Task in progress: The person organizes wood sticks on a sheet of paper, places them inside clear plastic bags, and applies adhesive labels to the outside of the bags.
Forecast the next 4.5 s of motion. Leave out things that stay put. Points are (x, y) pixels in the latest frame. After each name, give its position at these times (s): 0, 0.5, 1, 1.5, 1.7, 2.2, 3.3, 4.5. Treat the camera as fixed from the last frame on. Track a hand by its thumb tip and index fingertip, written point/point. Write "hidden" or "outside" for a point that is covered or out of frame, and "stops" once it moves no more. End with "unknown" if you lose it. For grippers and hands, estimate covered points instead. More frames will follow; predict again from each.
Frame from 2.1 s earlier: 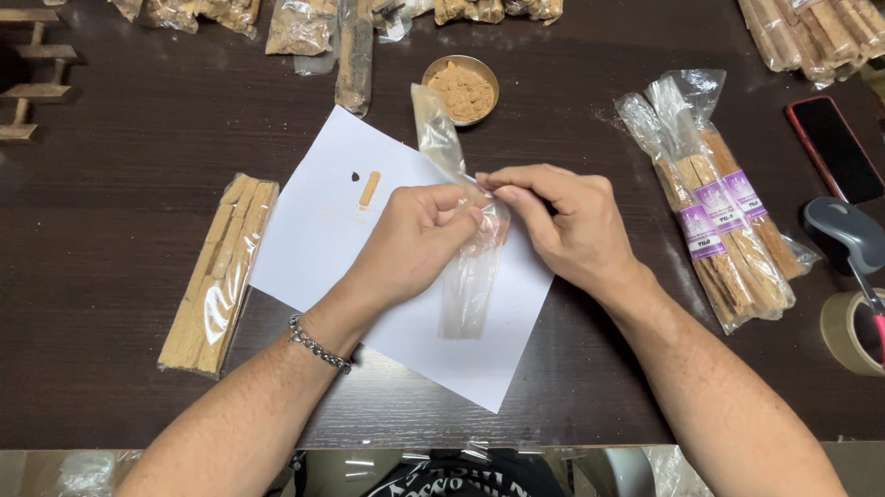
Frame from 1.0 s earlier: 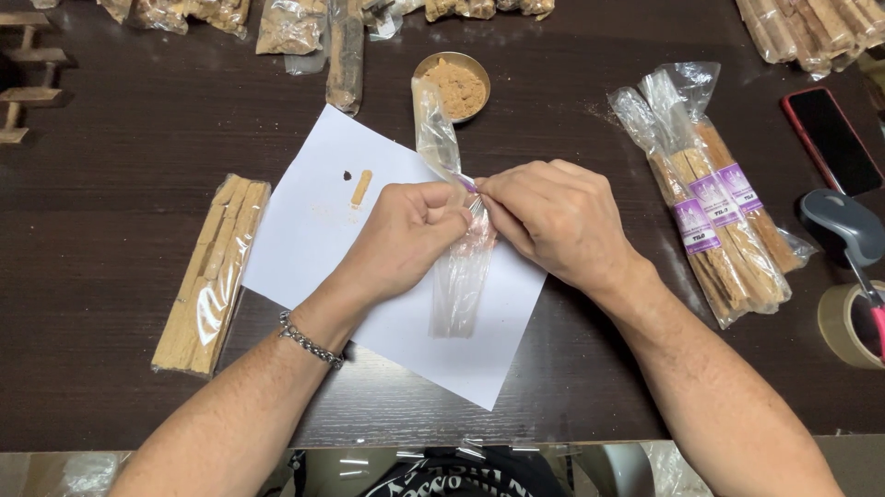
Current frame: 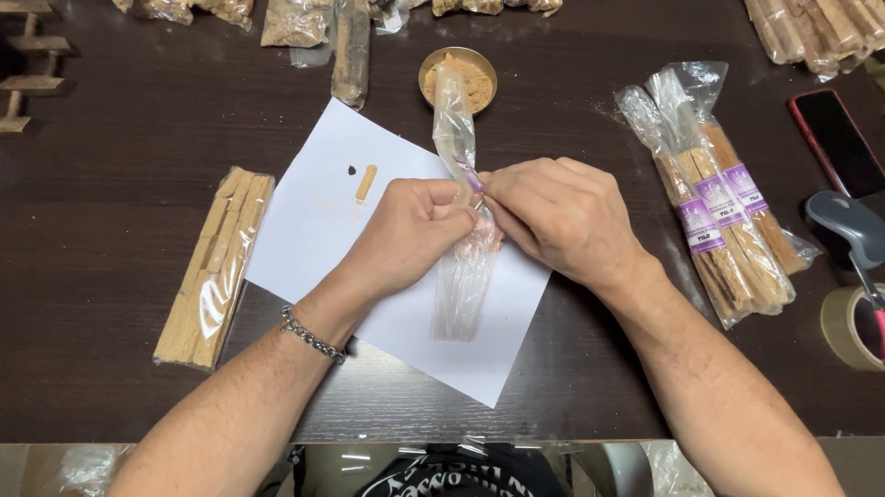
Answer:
purple and white adhesive label: (472, 178) (478, 191) (481, 193) (475, 180) (473, 179) (471, 190) stops
left hand: (482, 216)/(488, 234) (475, 213)/(480, 234) (471, 221)/(496, 220) (479, 214)/(497, 223) (473, 213)/(482, 229) (488, 222)/(493, 237) (486, 234)/(496, 236) (476, 242)/(496, 237)
right hand: (486, 195)/(482, 196) (491, 191)/(487, 195) (492, 190)/(487, 193) (489, 191)/(485, 183) (489, 192)/(481, 191) (484, 191)/(483, 196) (480, 194)/(490, 209) (484, 194)/(493, 213)

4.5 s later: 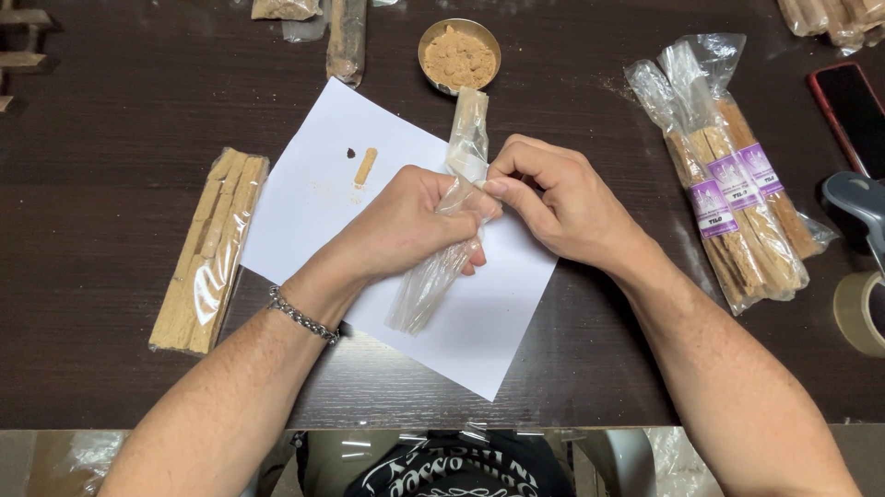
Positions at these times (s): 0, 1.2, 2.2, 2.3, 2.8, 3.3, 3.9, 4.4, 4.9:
purple and white adhesive label: (474, 175) (477, 174) (482, 178) (482, 178) (484, 179) (487, 180) (492, 179) (498, 179) (502, 176)
left hand: (479, 226)/(500, 221) (472, 232)/(502, 220) (468, 234)/(500, 223) (468, 233)/(500, 222) (468, 235)/(499, 224) (467, 234)/(498, 229) (467, 237)/(492, 239) stops
right hand: (488, 175)/(497, 196) (490, 176)/(500, 195) (491, 175)/(501, 192) (492, 175)/(499, 192) (494, 173)/(502, 190) (497, 172)/(506, 185) (502, 166)/(509, 183) (505, 162)/(512, 179) (509, 158)/(517, 175)

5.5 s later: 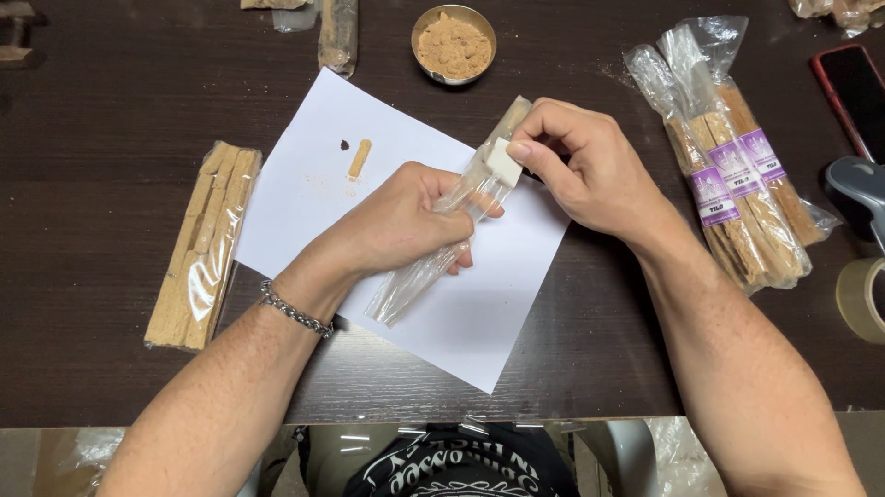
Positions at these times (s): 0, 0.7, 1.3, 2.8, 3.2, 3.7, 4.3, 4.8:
purple and white adhesive label: (503, 162) (506, 159) (512, 153) (523, 145) (527, 142) (531, 140) (533, 136) (535, 133)
right hand: (512, 142)/(520, 158) (516, 137)/(523, 153) (521, 130)/(530, 148) (536, 117)/(537, 136) (540, 113)/(541, 132) (545, 111)/(546, 129) (551, 105)/(552, 125) (555, 99)/(557, 120)

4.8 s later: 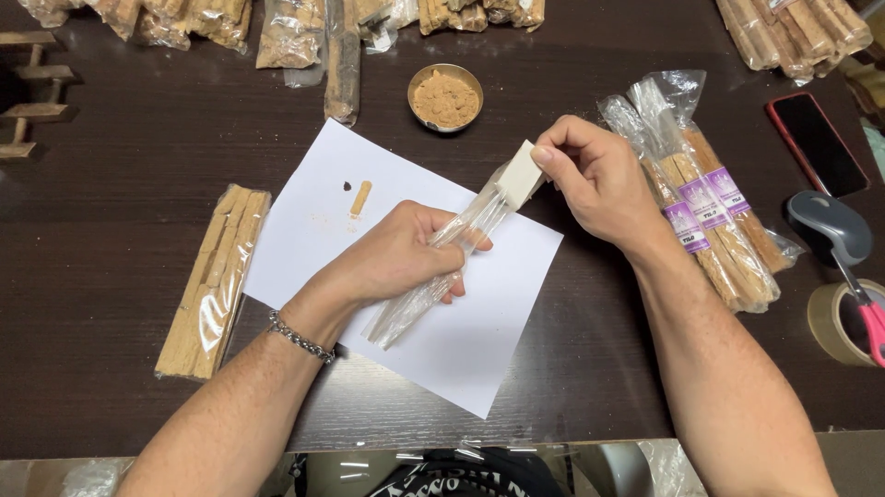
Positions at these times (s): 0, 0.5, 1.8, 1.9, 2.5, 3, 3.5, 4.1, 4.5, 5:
empty clear plastic bag: (458, 237) (459, 238) (457, 239) (457, 239) (477, 233) (475, 213) (474, 214) (476, 213) (455, 235) (459, 220)
purple and white adhesive label: (520, 174) (523, 172) (531, 165) (532, 163) (583, 139) (579, 255) (539, 303) (427, 297) (130, 244) (103, 260)
left hand: (458, 262)/(485, 260) (458, 261)/(485, 259) (456, 263)/(485, 258) (455, 265)/(484, 260) (495, 261)/(474, 214) (498, 243)/(507, 261) (529, 294)/(533, 301) (435, 293)/(427, 323) (142, 277)/(141, 255) (183, 336)/(97, 259)
right hand: (536, 144)/(539, 163) (541, 141)/(542, 159) (550, 134)/(551, 152) (551, 133)/(551, 151) (624, 98)/(593, 126) (595, 224)/(554, 212) (556, 288)/(524, 251) (492, 225)/(513, 224) (457, 278)/(460, 255) (366, 429)/(329, 361)

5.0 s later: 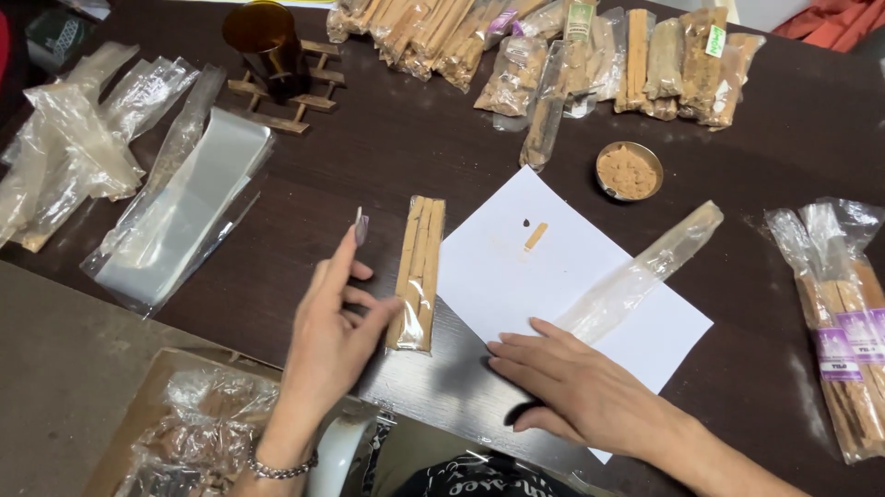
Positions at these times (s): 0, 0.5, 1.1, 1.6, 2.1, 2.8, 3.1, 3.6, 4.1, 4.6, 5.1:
purple and white adhesive label: (361, 226) (346, 158) (430, 140) (402, 127) (418, 258) stops
left hand: (392, 301)/(355, 224) (359, 215)/(350, 169) (418, 190)/(429, 146) (377, 150)/(405, 126) (413, 246)/(414, 265) (412, 257)/(400, 277) (413, 258)/(403, 281) (412, 260)/(415, 283) (411, 248)/(378, 263) (400, 293)/(404, 268) (426, 324)/(432, 290)
right hand: (514, 427)/(490, 359) (455, 362)/(426, 277) (447, 439)/(386, 418) (451, 398)/(394, 331) (482, 363)/(456, 319) (448, 369)/(423, 275) (449, 370)/(423, 275) (448, 371)/(423, 278) (448, 370)/(424, 281) (450, 371)/(420, 281) (449, 361)/(422, 249)

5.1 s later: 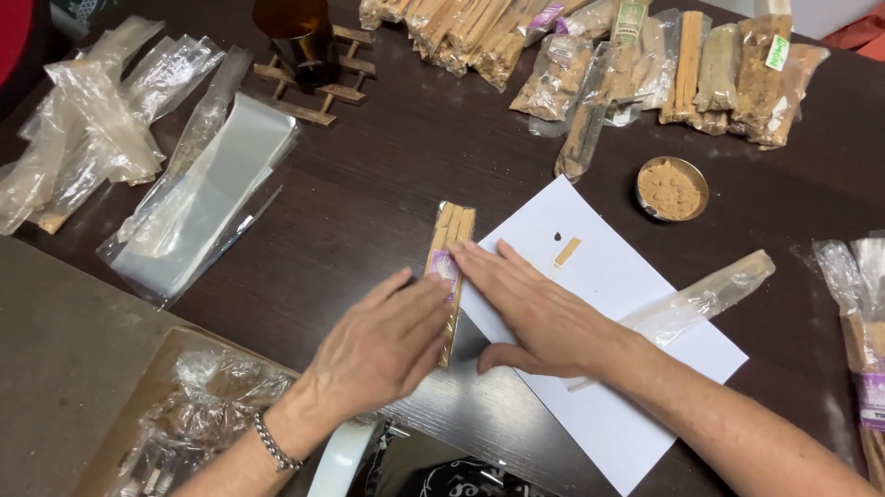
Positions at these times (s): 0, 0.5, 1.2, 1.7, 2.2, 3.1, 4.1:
purple and white adhesive label: (444, 271) (441, 271) (438, 284) (438, 278) (453, 282) (445, 278) (279, 256)
flat clear packet of wood sticks: (444, 283) (439, 283) (438, 289) (437, 288) (441, 286) (442, 285) (275, 263)
left hand: (446, 337)/(455, 301) (456, 356)/(453, 312) (458, 347)/(457, 322) (453, 335)/(456, 325) (449, 283)/(463, 265) (466, 298)/(422, 223) (290, 281)/(238, 228)
right hand: (469, 378)/(448, 258) (463, 313)/(430, 243) (479, 361)/(423, 263) (482, 323)/(455, 210) (617, 458)/(594, 340) (683, 405)/(655, 309) (653, 364)/(656, 379)

